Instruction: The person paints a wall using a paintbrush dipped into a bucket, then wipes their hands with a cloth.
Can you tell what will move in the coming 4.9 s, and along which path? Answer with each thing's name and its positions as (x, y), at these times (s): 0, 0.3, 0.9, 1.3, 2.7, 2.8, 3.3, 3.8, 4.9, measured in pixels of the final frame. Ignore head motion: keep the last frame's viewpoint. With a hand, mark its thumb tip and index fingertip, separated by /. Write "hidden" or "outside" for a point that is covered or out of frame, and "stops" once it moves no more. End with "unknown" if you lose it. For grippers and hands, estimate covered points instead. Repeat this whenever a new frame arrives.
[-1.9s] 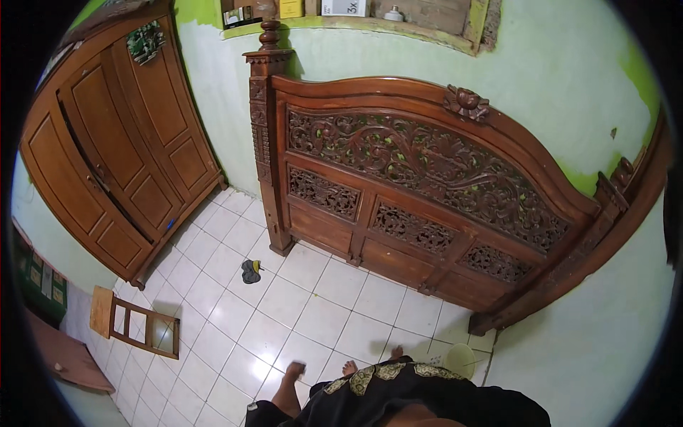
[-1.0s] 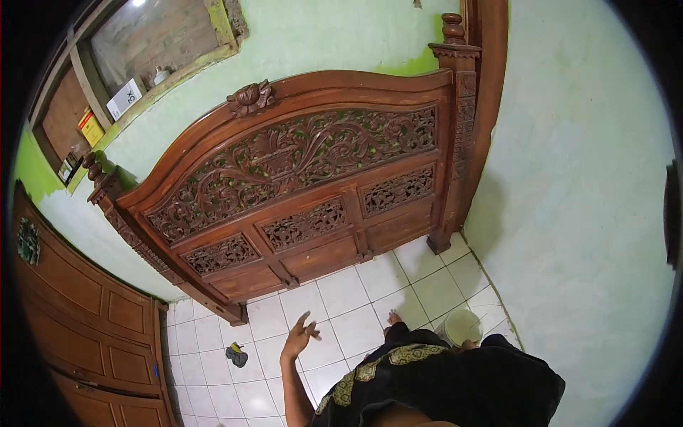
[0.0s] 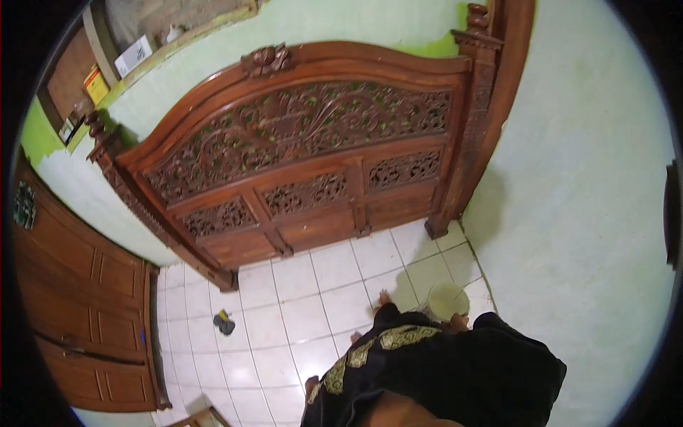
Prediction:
white paint bucket: (447, 303) (446, 305) (441, 302) (400, 290) (138, 353) (128, 373) outside outside hidden
left hand: (318, 359)/(318, 359) (313, 371)/(314, 371) (314, 382)/(315, 382) (315, 401)/(316, 400) outside outside outside outside outside
right hand: (449, 326)/(453, 320) (453, 314)/(456, 315) (447, 310)/(453, 311) (402, 290)/(408, 289) (145, 337)/(145, 331) (133, 356)/(132, 352) outside outside outside

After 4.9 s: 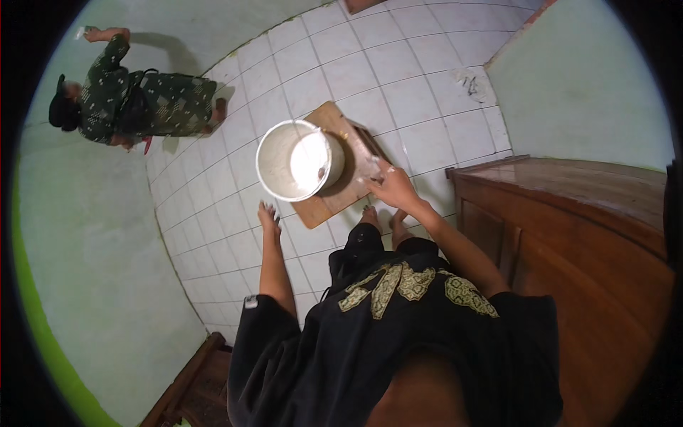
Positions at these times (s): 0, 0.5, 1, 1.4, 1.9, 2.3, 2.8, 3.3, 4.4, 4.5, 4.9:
white cloth with dark trim: (470, 85) (470, 85) (470, 85) (470, 85) (470, 85) (444, 64) (407, 40) (369, 19) (268, 131) (252, 140) (219, 188)
left hand: (266, 200)/(272, 201) (406, 169)/(405, 166) (511, 116)/(520, 112) (521, 101)/(525, 101) (443, 1)/(439, 10) (453, 9)/(442, 15) (408, 133)/(415, 136) (435, 159)/(436, 167) (221, 120)/(223, 127) (202, 133)/(205, 136) (170, 206)/(174, 205)
right hand: (365, 183)/(374, 157) (447, 152)/(454, 124) (495, 119)/(501, 107) (496, 101)/(502, 96) (503, 37)/(502, 39) (459, 26)/(440, 11) (458, 16)/(453, 10) (371, 18)/(372, 18) (215, 120)/(222, 117) (206, 133)/(209, 131) (183, 195)/(174, 212)

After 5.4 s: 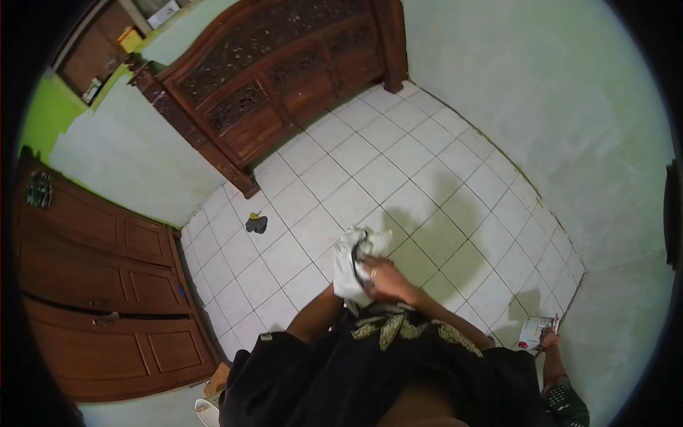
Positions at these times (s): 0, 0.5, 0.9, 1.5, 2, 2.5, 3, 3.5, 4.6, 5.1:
white cloth with dark trim: (356, 264) (460, 201) (450, 166) (470, 123) (461, 82) stops
left hand: (363, 237)/(374, 232) (466, 159)/(467, 166) (456, 134)/(460, 140) (468, 98)/(467, 104) (454, 120)/(446, 121) (435, 100)/(431, 106) (426, 93)/(422, 98) (423, 89)/(421, 95) (423, 93)/(422, 99) (421, 101)/(419, 107)
right hand: (367, 279)/(363, 265) (454, 183)/(455, 179) (460, 135)/(458, 123) (499, 96)/(496, 101) (518, 151)/(519, 153) (501, 124)/(502, 127) (497, 126)/(497, 130) (493, 117)/(493, 121) stops

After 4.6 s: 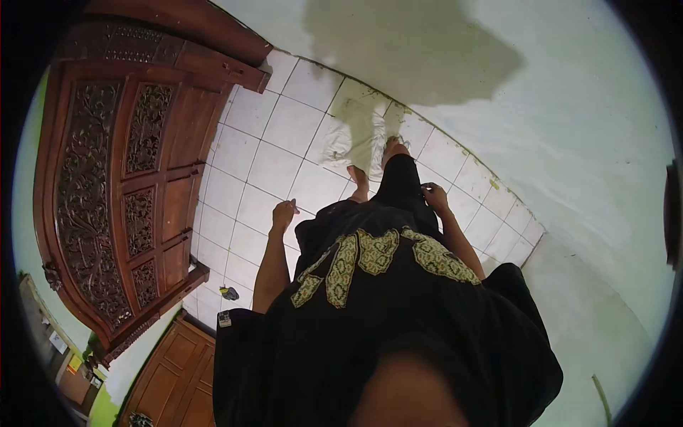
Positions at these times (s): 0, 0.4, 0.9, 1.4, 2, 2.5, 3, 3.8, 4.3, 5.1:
left hand: (295, 200)/(297, 212) (298, 215)/(299, 227) (294, 195)/(296, 207) (289, 206)/(293, 218) (293, 212)/(294, 225) (291, 194)/(294, 206) (283, 211)/(287, 223) (289, 204)/(290, 216) (288, 198)/(289, 208) (294, 186)/(296, 199)
right hand: (423, 189)/(424, 187) (423, 193)/(423, 191) (422, 176)/(423, 174) (421, 192)/(422, 192) (412, 173)/(413, 172) stops

